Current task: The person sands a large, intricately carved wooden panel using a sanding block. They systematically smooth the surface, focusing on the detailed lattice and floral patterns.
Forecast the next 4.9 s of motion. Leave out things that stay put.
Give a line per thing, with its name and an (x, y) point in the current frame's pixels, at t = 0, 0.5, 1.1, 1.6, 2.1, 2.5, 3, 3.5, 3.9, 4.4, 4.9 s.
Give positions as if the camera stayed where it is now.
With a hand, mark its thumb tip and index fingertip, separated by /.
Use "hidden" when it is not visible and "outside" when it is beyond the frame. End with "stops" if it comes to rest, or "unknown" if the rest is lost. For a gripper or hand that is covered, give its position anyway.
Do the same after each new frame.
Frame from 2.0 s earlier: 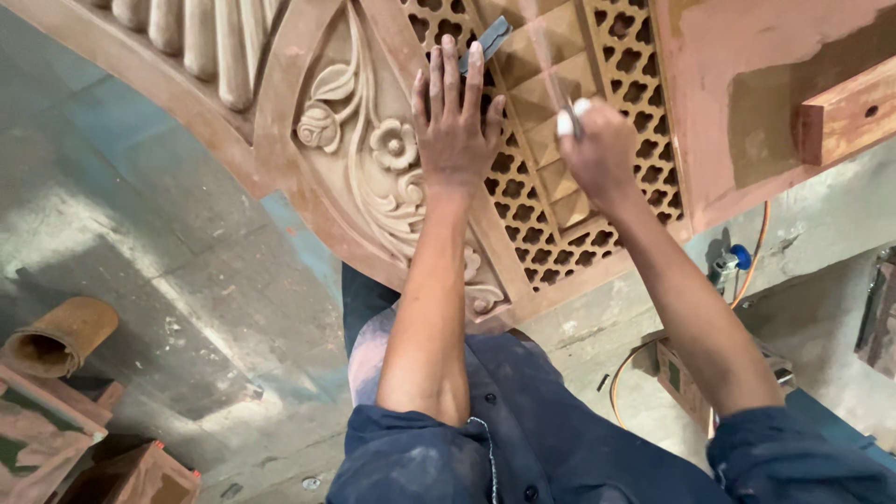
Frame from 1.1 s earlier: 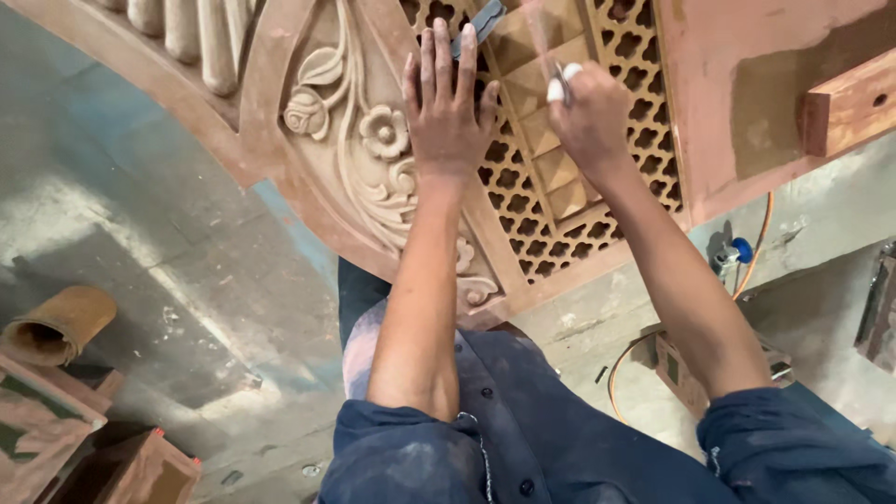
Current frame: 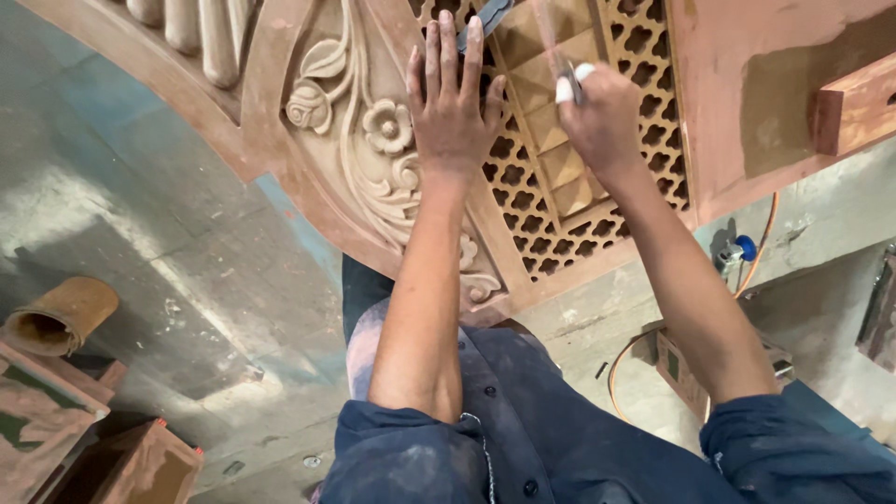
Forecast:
light gray sandpaper piece: (573, 84) (583, 112) (588, 142) (585, 136) (593, 148) (591, 156) (585, 121) (591, 141) (584, 121) (589, 149) (607, 144)
left hand: (500, 76)/(473, 24) (496, 76)/(469, 26) (499, 77)/(474, 26) (499, 79)/(472, 33) (522, 139)/(492, 97) stops
right hand: (572, 86)/(579, 108) (568, 102)/(579, 122) (576, 129)/(573, 130) (578, 139)/(583, 154) (583, 141)/(593, 162) (577, 138)/(587, 149) (581, 132)/(593, 149) (579, 133)/(587, 146) (578, 127)/(586, 147) (582, 132)/(587, 155) (611, 140)/(610, 128)

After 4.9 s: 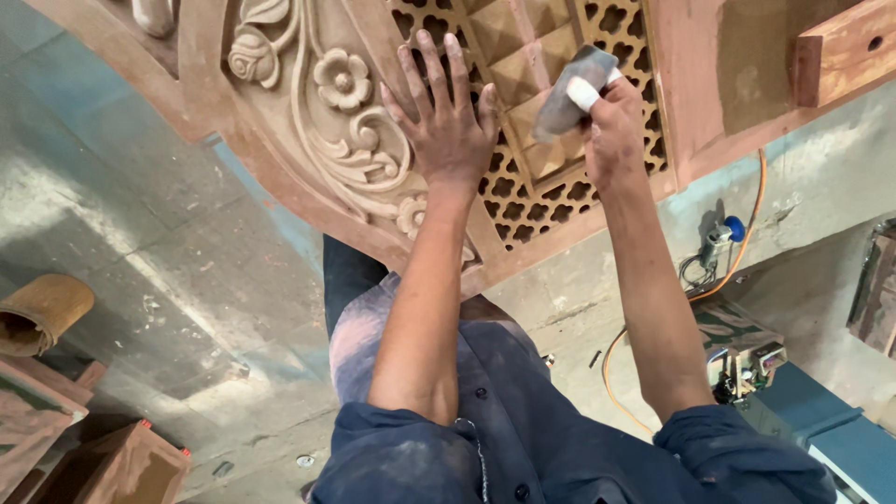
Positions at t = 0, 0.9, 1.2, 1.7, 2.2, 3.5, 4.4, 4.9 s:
light gray sandpaper piece: (574, 92) (567, 91) (566, 91) (567, 102) (555, 84) (573, 153) (562, 118) (574, 161)
right hand: (578, 87)/(577, 75) (564, 98)/(580, 82) (557, 89)/(574, 85) (553, 94)/(563, 92) (554, 88)/(554, 86) (564, 138)/(566, 133) (567, 127)/(568, 119) (565, 150)/(565, 144)

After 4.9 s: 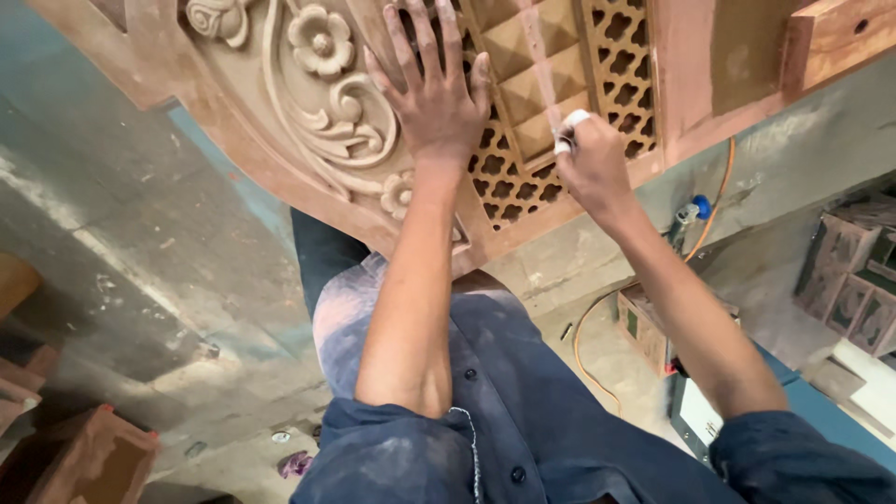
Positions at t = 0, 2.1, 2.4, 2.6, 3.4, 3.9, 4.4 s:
light gray sandpaper piece: (566, 139) hidden hidden outside (556, 216) (497, 260) (500, 208)
left hand: (478, 54)/outside (474, 55)/outside (477, 51)/outside (474, 44)/outside (484, 72)/(446, 0) outside outside

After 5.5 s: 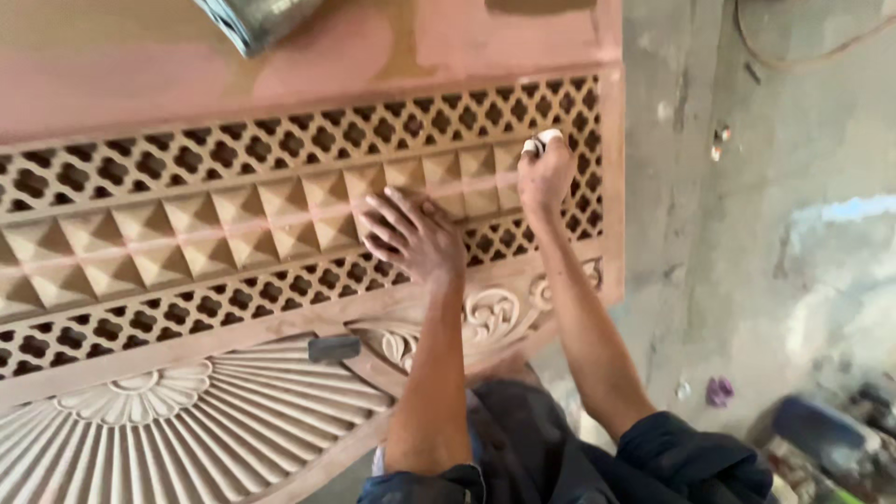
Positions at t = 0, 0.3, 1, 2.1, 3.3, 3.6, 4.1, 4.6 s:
light gray sandpaper piece: (536, 146) (538, 148) (536, 177) (537, 169) (502, 152) (505, 148) (507, 207) (513, 219)
right hand: (532, 154)/(534, 153) (529, 158)/(530, 155) (534, 163)/(533, 165) (535, 141)/(536, 141) (498, 159)/(500, 155) (499, 148)/(501, 146) (505, 193)/(504, 190) (503, 195)/(501, 196)

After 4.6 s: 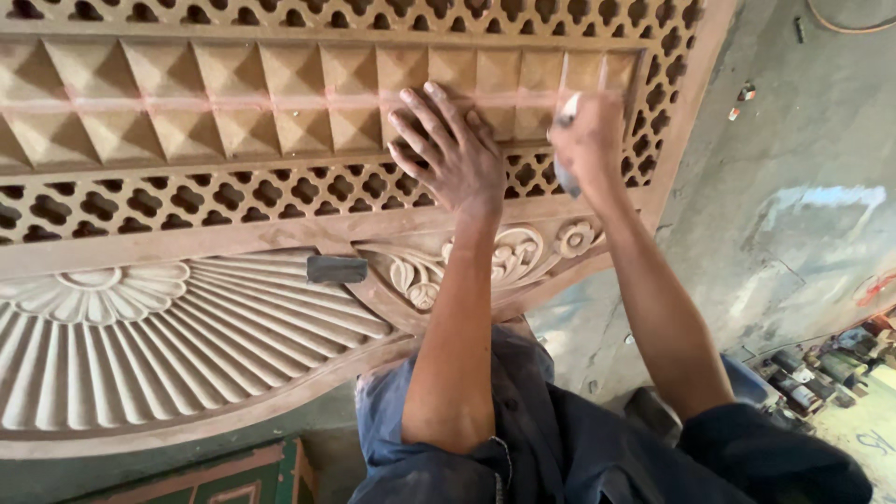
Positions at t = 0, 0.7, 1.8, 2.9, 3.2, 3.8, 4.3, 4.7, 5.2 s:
light gray sandpaper piece: (564, 148) (539, 103) (526, 78) (536, 100) (496, 135) (484, 135) (486, 108) (483, 88) (490, 42)
left hand: (478, 120)/(432, 88) (471, 112)/(429, 80) (474, 115)/(431, 84) (471, 114)/(431, 83) (404, 152)/(372, 113) (406, 166)/(378, 127) stops
right hand: (560, 117)/(557, 117) (544, 66)/(542, 59) (530, 56)/(533, 52) (536, 70)/(537, 51) (492, 108)/(498, 102) (478, 120)/(483, 124) (484, 106)/(488, 109) (474, 85)/(470, 92) (488, 50)/(491, 53)

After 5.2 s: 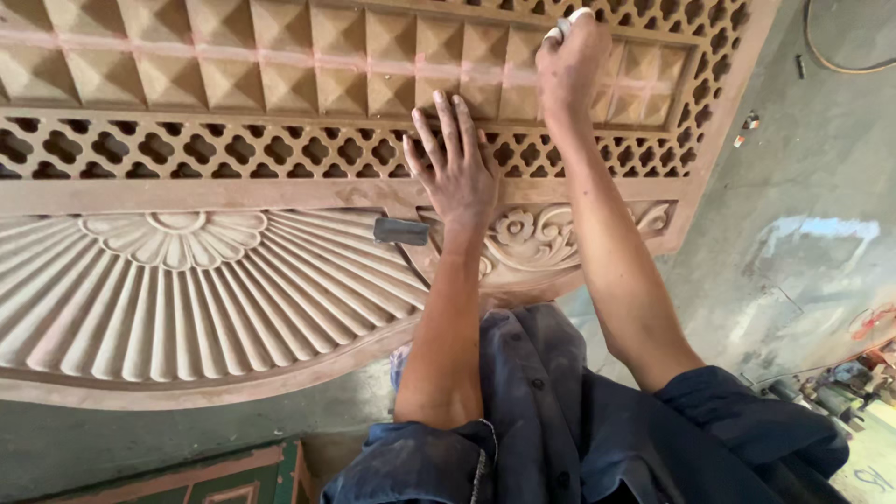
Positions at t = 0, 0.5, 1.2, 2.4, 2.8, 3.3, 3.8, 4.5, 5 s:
light gray sandpaper piece: (560, 31) (542, 142) (511, 82) (490, 116) (461, 90) (477, 42) (471, 42) (473, 77) (474, 109)
left hand: (481, 136)/(458, 97) (478, 137)/(453, 99) (479, 135)/(455, 94) (471, 161)/(450, 107) (357, 93)/(321, 49) (362, 94)/(323, 52) (367, 95)/(331, 58) (370, 91)/(331, 55) (375, 96)/(335, 59)
right hand: (557, 38)/(560, 41) (536, 109)/(541, 108) (505, 80)/(506, 84) (496, 86)/(495, 81) (466, 39)/(469, 39) (471, 52)/(472, 54) (467, 40)/(471, 33) (472, 72)/(474, 70) (470, 104)/(468, 99)

